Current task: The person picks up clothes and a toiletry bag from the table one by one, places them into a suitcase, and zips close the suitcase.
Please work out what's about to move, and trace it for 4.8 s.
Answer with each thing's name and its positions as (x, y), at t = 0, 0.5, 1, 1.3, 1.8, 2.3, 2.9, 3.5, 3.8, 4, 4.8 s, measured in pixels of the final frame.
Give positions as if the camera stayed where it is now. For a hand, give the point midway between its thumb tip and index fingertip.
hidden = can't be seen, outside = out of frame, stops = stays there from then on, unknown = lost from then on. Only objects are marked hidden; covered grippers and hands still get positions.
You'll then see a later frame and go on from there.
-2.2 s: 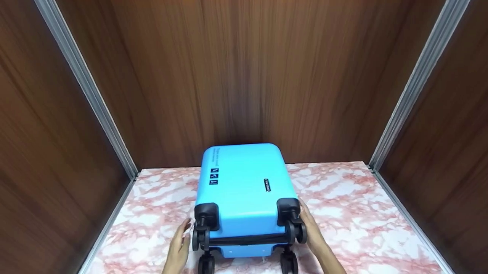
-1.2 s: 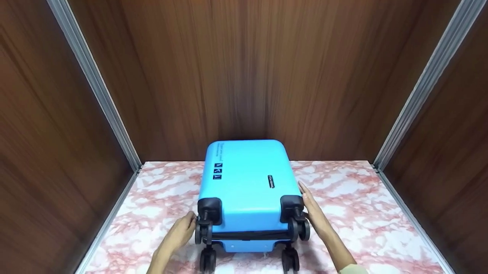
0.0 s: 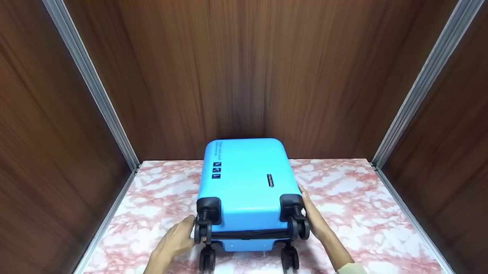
right hand: (303, 185) (304, 186) (304, 188) (304, 190) (303, 191) (299, 195) (300, 194) (299, 194) (305, 189) stops

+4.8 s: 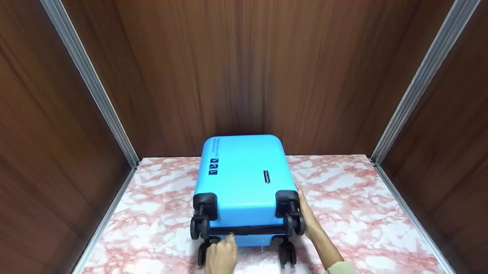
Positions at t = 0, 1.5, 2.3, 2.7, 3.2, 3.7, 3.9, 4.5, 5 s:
left hand: (235, 239) (280, 236) (297, 241) (303, 235) (283, 244) (213, 228) (219, 222) (212, 218) (206, 208)
right hand: (302, 184) (302, 186) (303, 188) (303, 188) (303, 183) (295, 161) (290, 161) (293, 170) (295, 190)

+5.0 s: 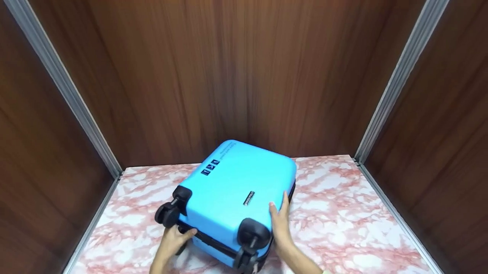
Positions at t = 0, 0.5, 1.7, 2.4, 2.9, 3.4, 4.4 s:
blue hard-shell wheeled suitcase: (236, 199) (237, 200) (242, 200) (245, 202) stops
left hand: (193, 217) (192, 222) (206, 203) (195, 187) (188, 188) (183, 235) (197, 241)
right hand: (281, 194) (297, 179) (306, 176) (311, 208) (313, 203) (302, 212) (301, 205)

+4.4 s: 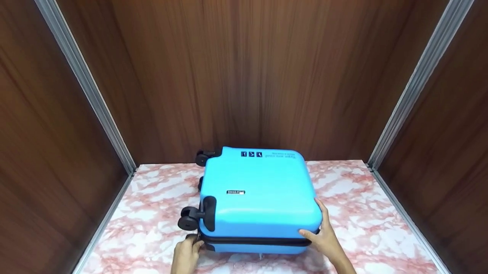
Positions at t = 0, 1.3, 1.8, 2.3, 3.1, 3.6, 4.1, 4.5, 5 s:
left hand: (207, 239) (210, 240) (210, 241) (232, 246) (273, 249) (295, 251) (313, 254) stops

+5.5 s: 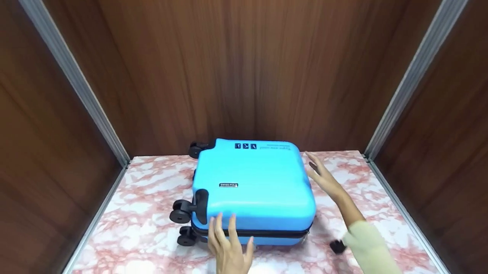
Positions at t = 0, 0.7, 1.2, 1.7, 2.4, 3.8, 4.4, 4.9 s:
blue hard-shell wheeled suitcase: (251, 193) (252, 191) (249, 192) (252, 189) (256, 196) (259, 187) stops
left hand: (249, 224) (257, 216) (244, 209) (220, 189) (211, 186) (218, 218) (215, 236) (214, 237)
right hand: (309, 159) (287, 144) (296, 154) (307, 170) (309, 195) (310, 203) (314, 201) (309, 205)

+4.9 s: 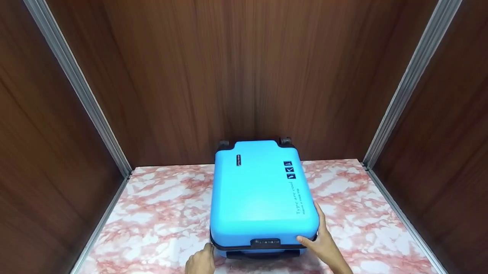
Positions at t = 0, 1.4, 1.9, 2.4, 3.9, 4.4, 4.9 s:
left hand: (216, 247) (231, 253) (281, 256) (295, 254) (237, 233) (232, 210) (237, 214)
right hand: (310, 214) (309, 215) (309, 215) (310, 216) (319, 244) stops

